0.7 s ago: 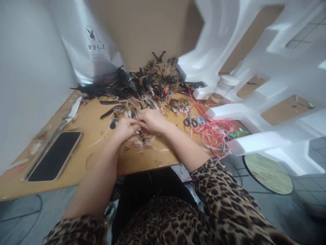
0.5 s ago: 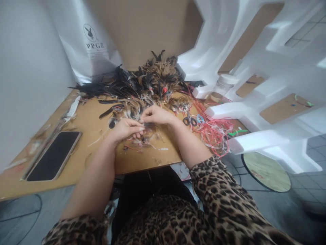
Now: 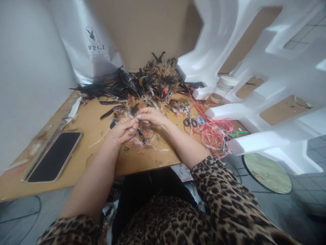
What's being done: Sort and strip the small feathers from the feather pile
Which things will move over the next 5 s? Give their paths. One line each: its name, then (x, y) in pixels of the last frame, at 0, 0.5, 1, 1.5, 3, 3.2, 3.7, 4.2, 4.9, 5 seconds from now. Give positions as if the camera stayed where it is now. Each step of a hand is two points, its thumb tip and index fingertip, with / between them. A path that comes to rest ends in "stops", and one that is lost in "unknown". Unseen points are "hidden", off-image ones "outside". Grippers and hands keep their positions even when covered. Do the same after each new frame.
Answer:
small brown feather bundle: (134, 112) (140, 109) (138, 112) (140, 116) stops
left hand: (136, 122)/(137, 122) (138, 122)/(140, 121) (133, 116)/(133, 114) (138, 119)/(139, 118) (141, 122)/(139, 122) stops
right hand: (137, 116)/(138, 117) (139, 110)/(144, 113) (138, 114)/(146, 116) (138, 120)/(147, 119) (141, 119)/(137, 116) (141, 120)/(139, 119) (142, 120)/(140, 120) (142, 121)/(138, 119) (142, 120)/(141, 121) (142, 119)/(141, 121)

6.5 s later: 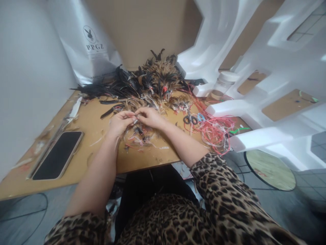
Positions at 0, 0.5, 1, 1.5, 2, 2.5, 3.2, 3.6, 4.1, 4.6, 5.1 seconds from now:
small brown feather bundle: (135, 117) (135, 116) (135, 116) (136, 116) (136, 115) (136, 115) (137, 113) (139, 113) (132, 106) (137, 110) (140, 113)
left hand: (137, 119)/(134, 115) (136, 118)/(134, 114) (135, 116)/(134, 115) (136, 118)/(136, 115) (136, 117)/(135, 116) (136, 116)/(134, 116) (137, 115)/(135, 114) (139, 117)/(136, 117) (132, 113)/(129, 114) (137, 118)/(135, 117) (139, 118)/(137, 117)
right hand: (138, 117)/(135, 116) (138, 117)/(137, 119) (137, 117)/(136, 118) (139, 116)/(138, 118) (139, 116)/(138, 117) (138, 116)/(137, 117) (142, 111)/(141, 111) (145, 110)/(143, 110) (144, 104)/(145, 105) (136, 112)/(139, 112) (138, 114)/(140, 115)

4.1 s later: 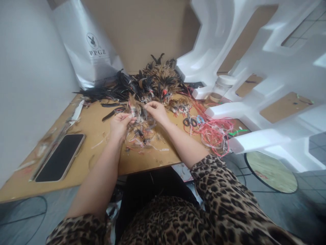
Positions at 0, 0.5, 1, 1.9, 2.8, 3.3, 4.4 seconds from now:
small brown feather bundle: (133, 109) (138, 112) (141, 115) (138, 115) (138, 115) (139, 115) (135, 113)
left hand: (133, 116)/(130, 116) (137, 120)/(135, 120) (140, 120)/(138, 120) (136, 119)/(134, 118) (138, 119)/(134, 118) (139, 119)/(135, 119) (135, 117)/(131, 117)
right hand: (144, 107)/(145, 108) (137, 115)/(140, 115) (139, 117)/(140, 118) (139, 117)/(141, 117) (140, 118)/(138, 116) (139, 118)/(140, 118) (135, 118)/(138, 117)

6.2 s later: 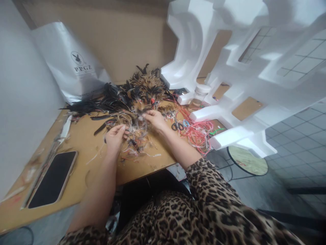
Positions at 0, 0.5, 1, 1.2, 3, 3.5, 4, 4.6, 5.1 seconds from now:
small brown feather bundle: (143, 112) (171, 111) (168, 112) stops
left hand: (126, 128)/(126, 126) (126, 128)/(126, 127) (128, 129)/(128, 129) (127, 129)/(128, 128) (53, 170)/(49, 167) (48, 171)/(44, 172) (17, 156)/(17, 156) (111, 134)/(111, 134) (121, 148)/(123, 145)
right hand: (142, 115)/(145, 117) (172, 113)/(174, 116) (175, 111)/(175, 113) (174, 109)/(172, 110) (146, 121)/(145, 122) (145, 122)/(145, 123) stops

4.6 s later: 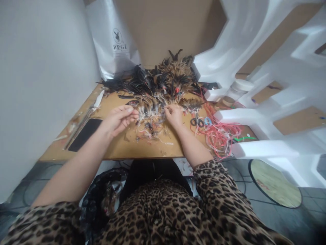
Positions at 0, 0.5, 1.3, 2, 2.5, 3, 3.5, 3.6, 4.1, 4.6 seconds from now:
small gray-brown feather tuft: hidden hidden hidden hidden hidden (153, 103) (146, 104) stops
left hand: (133, 111)/(133, 110) (138, 127)/(140, 125) (131, 130)/(132, 125) (129, 101)/(130, 100) (135, 105)/(136, 104) (140, 107)/(140, 105) (145, 111)/(143, 109) (145, 111)/(143, 109) (144, 114)/(145, 111) (145, 111)/(146, 109)
right hand: (166, 109)/(164, 109) (164, 110)/(162, 111) (163, 110)/(162, 111) (163, 111)/(162, 112) (157, 110)/(160, 110) (154, 104)/(155, 106) (146, 105)/(147, 107) (144, 106)/(146, 108) (145, 107)/(147, 108) (145, 106)/(149, 107)

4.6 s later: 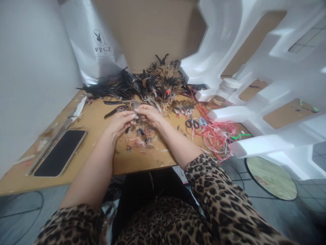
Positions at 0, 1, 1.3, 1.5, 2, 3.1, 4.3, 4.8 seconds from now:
small gray-brown feather tuft: (136, 107) (128, 106) (127, 103) (127, 103) (128, 104) (131, 106) (132, 108) (133, 109)
left hand: (136, 116)/(136, 114) (130, 113)/(128, 112) (130, 112)/(128, 111) (130, 112)/(128, 111) (129, 113)/(129, 111) (132, 115)/(132, 112) (133, 115)/(132, 114) (134, 116)/(134, 114)
right hand: (134, 110)/(139, 111) (143, 114)/(144, 115) (143, 111)/(145, 114) (140, 112)/(145, 115) (143, 110)/(144, 112) (134, 110)/(136, 111) (137, 107)/(138, 110) (138, 109)/(137, 108)

